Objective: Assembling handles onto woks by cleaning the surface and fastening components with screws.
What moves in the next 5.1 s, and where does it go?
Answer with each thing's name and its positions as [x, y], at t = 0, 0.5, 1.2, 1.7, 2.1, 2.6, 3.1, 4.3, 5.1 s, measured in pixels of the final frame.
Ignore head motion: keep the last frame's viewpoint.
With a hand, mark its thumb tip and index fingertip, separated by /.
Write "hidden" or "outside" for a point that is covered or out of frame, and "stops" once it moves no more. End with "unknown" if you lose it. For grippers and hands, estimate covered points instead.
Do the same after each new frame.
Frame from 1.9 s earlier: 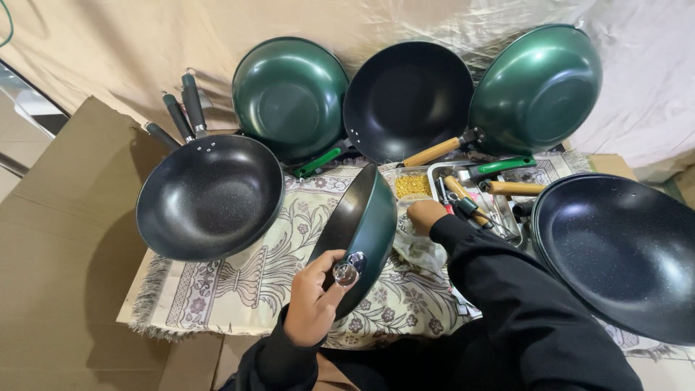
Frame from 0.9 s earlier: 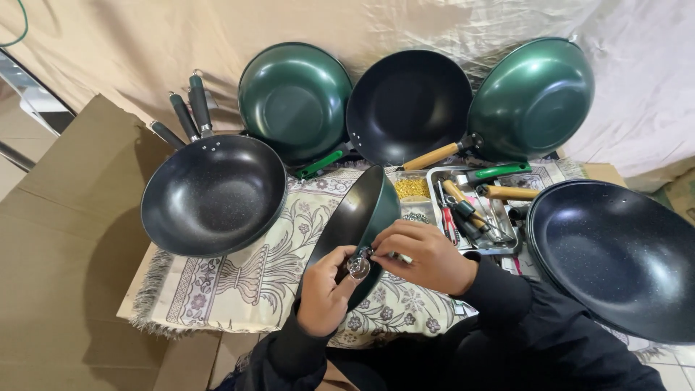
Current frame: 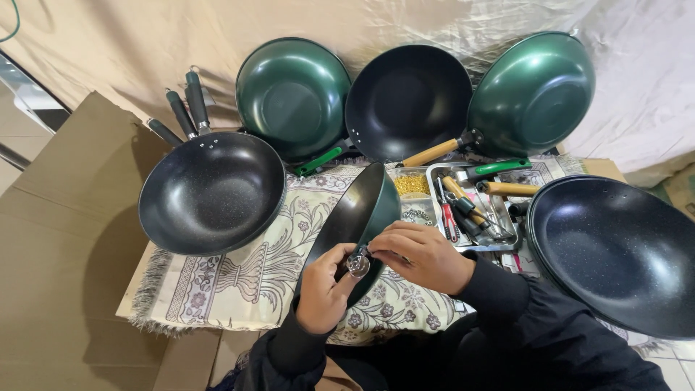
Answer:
chrome handle bracket: [358, 263] [360, 265] [359, 266] [357, 264] [356, 264] [355, 262] [356, 262] [354, 263] [360, 244]
left hand: [365, 264]/[367, 256] [365, 265]/[368, 256] [363, 268]/[368, 256] [360, 265]/[364, 259] [359, 266]/[364, 256] [357, 266]/[364, 253] [360, 264]/[365, 255] [363, 264]/[366, 245] [365, 251]/[361, 225]
right hand: [373, 255]/[371, 249] [370, 259]/[373, 250] [370, 257]/[370, 249] [371, 273]/[383, 255] [369, 275]/[370, 245] [369, 263]/[365, 243] [370, 257]/[364, 244] [368, 257]/[368, 245] [370, 240]/[369, 232]

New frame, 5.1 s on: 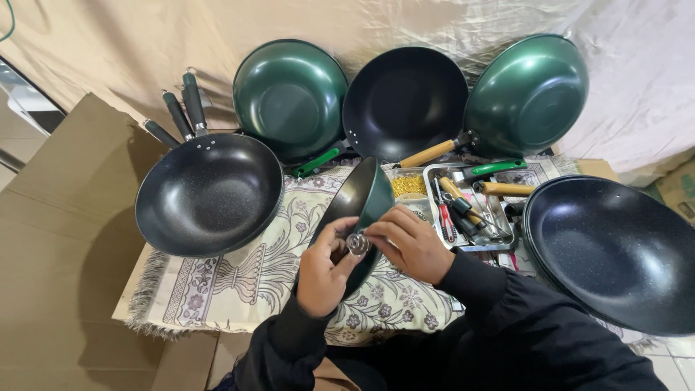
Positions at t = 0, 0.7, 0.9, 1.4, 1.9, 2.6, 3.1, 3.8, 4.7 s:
green wok with dark interior: [354, 215] [352, 218] [353, 209] [341, 203] [339, 204] [338, 204] [339, 206] [340, 208] [336, 218]
chrome handle bracket: [357, 243] [358, 194] [355, 191] [351, 201] [349, 204] [349, 204] [351, 205] [352, 208] [365, 219]
left hand: [362, 251]/[358, 225] [349, 218]/[343, 215] [346, 210]/[337, 214] [343, 221]/[336, 224] [338, 222]/[335, 227] [338, 223]/[334, 229] [338, 223]/[334, 231] [340, 224]/[336, 232] [348, 237]/[342, 238]
right hand: [368, 239]/[367, 231] [361, 180]/[365, 175] [359, 177]/[358, 161] [407, 212]/[406, 209] [411, 214]/[411, 215] [411, 220]/[413, 215] [412, 221]/[414, 216] [415, 216]/[412, 206] [370, 163]/[376, 161]

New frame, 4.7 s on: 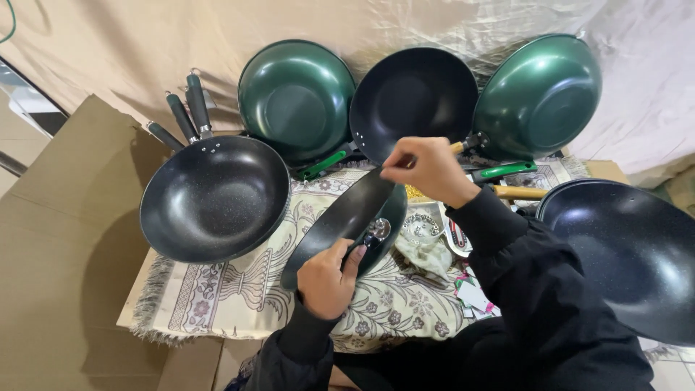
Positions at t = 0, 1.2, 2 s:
chrome handle bracket: [377, 231] [382, 236] [391, 241]
right hand: [382, 173]/[389, 172] [371, 232]/[372, 237] [402, 235]/[384, 240]

